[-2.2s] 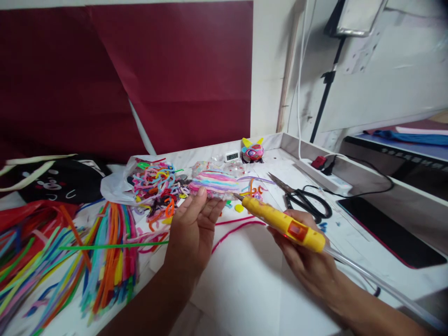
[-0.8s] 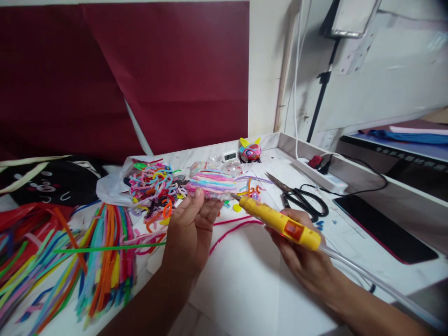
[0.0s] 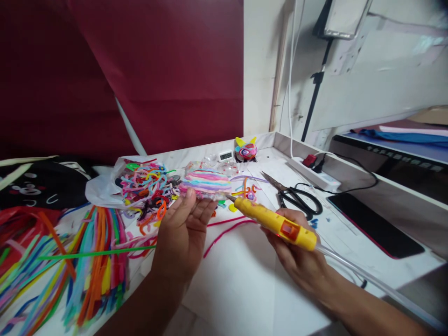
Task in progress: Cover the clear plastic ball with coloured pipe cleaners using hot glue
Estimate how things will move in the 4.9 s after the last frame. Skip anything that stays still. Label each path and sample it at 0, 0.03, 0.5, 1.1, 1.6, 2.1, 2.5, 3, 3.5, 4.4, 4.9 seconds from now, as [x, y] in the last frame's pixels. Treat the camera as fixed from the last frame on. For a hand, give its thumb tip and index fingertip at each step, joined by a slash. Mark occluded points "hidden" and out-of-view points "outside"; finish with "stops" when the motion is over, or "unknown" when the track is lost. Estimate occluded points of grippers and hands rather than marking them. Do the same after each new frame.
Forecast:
plastic ball striped with pipe cleaners: [206, 184] [206, 184] [207, 184] [195, 180] [183, 178] [178, 179] [183, 181] [184, 179] [197, 183] [203, 187] [205, 189]
yellow hot glue gun: [272, 222] [272, 222] [271, 221] [274, 213] [263, 276] stops
bent hot pink pipe cleaner: [227, 231] [227, 231] [227, 231] [227, 231] [227, 231] [227, 231] [214, 245] [215, 242] [227, 199] [224, 201] [221, 200]
left hand: [195, 190]/[191, 194] [195, 189]/[191, 194] [196, 191]/[192, 197] [185, 186]/[181, 189] [172, 181]/[171, 183] [172, 180]/[170, 184] [178, 181]/[174, 188] [182, 181]/[180, 188] [202, 190]/[198, 193] [210, 194]/[208, 195] [212, 195]/[213, 193]
right hand: [269, 230]/[270, 220] [270, 230]/[270, 220] [269, 229]/[269, 222] [266, 232]/[267, 224] [265, 291]/[268, 286] [267, 254]/[267, 250] [219, 241]/[217, 243] [226, 244]/[225, 248] [242, 208]/[239, 208] [239, 212]/[236, 213] [241, 212]/[228, 204]

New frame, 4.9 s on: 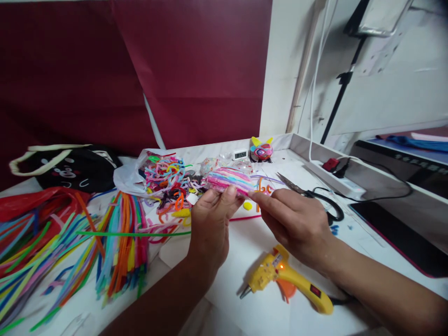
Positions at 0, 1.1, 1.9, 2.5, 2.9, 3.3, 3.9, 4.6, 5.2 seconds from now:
plastic ball striped with pipe cleaners: [230, 181] [234, 184] [235, 187] [238, 188] [240, 188] [242, 191] [245, 193] [245, 194] [243, 191]
bent hot pink pipe cleaner: [245, 193] [242, 195] [242, 197] [244, 198] [244, 198] [251, 203] [254, 207] [252, 205] [250, 202]
left hand: [238, 187]/[237, 186] [238, 189]/[234, 196] [241, 191]/[237, 197] [241, 192]/[237, 200] [245, 193]/[242, 195] [246, 193]/[243, 194] [247, 196]/[243, 197] [243, 194]/[236, 199] [241, 194]/[229, 197]
right hand: [266, 207]/[252, 198] [264, 210]/[245, 199] [268, 211]/[246, 200] [268, 213]/[246, 202] [270, 215]/[246, 203] [274, 223]/[257, 209] [276, 231]/[260, 214] [275, 226]/[258, 212] [275, 225]/[256, 210]

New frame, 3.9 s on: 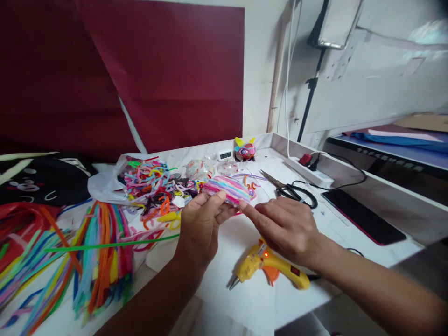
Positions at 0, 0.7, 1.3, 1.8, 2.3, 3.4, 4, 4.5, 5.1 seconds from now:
plastic ball striped with pipe cleaners: [227, 190] [227, 190] [224, 187] [223, 186] [222, 184] [212, 179] [216, 178] [217, 179] [222, 183]
bent hot pink pipe cleaner: [237, 203] [234, 201] [232, 198] [231, 197] [230, 195] [222, 194] [226, 196] [228, 199] [230, 204]
left hand: [228, 192]/[225, 195] [225, 191]/[219, 196] [222, 191]/[211, 195] [218, 189]/[209, 194] [216, 187]/[206, 193] [215, 184]/[210, 182] [215, 183]/[211, 178] [214, 184]/[212, 176] [219, 186]/[218, 181]
right hand: [256, 222]/[241, 208] [255, 217]/[239, 206] [254, 216]/[235, 204] [253, 215]/[236, 203] [251, 215]/[235, 201] [230, 196]/[233, 204] [225, 198]/[231, 171] [222, 201]/[224, 166] [225, 203]/[225, 167]

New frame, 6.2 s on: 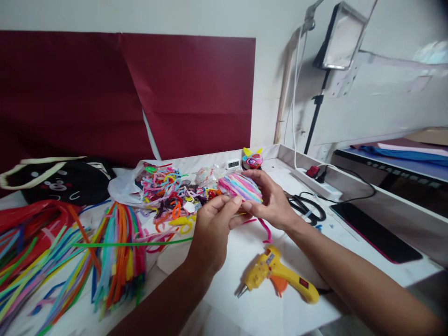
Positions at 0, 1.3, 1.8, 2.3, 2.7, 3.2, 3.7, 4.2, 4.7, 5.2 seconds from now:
plastic ball striped with pipe cleaners: [240, 189] [238, 191] [236, 190] [234, 190] [230, 187] [220, 184] stops
bent hot pink pipe cleaner: [251, 209] [245, 206] [242, 203] [242, 203] [242, 203] [239, 197] stops
left hand: [241, 197]/[241, 206] [238, 194]/[234, 200] [242, 195]/[235, 194] [240, 194]/[235, 191] [233, 191]/[226, 189] [216, 186]/[210, 188] [219, 186]/[211, 188] [221, 186]/[215, 189] stops
right hand: [241, 204]/[243, 176] [243, 208]/[240, 180] [240, 207]/[239, 178] [240, 204]/[239, 179] [246, 200]/[244, 180] [258, 193]/[256, 196] [258, 194]/[258, 190] [265, 197]/[263, 200] [267, 186]/[264, 193] [286, 209]/[284, 214]

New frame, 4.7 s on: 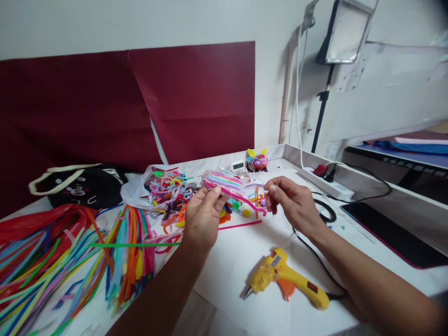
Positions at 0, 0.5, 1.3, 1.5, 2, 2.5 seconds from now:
yellow hot glue gun: [281, 271] [281, 271] [279, 272] [277, 269] [295, 221] [292, 204]
bent hot pink pipe cleaner: [242, 200] [242, 198] [239, 198] [234, 194] [233, 194] [238, 197]
right hand: [270, 186]/[267, 193] [291, 210]/[289, 214] [295, 291]/[296, 283] [294, 285]/[296, 287] [302, 242]/[295, 230] [282, 221]/[290, 207]

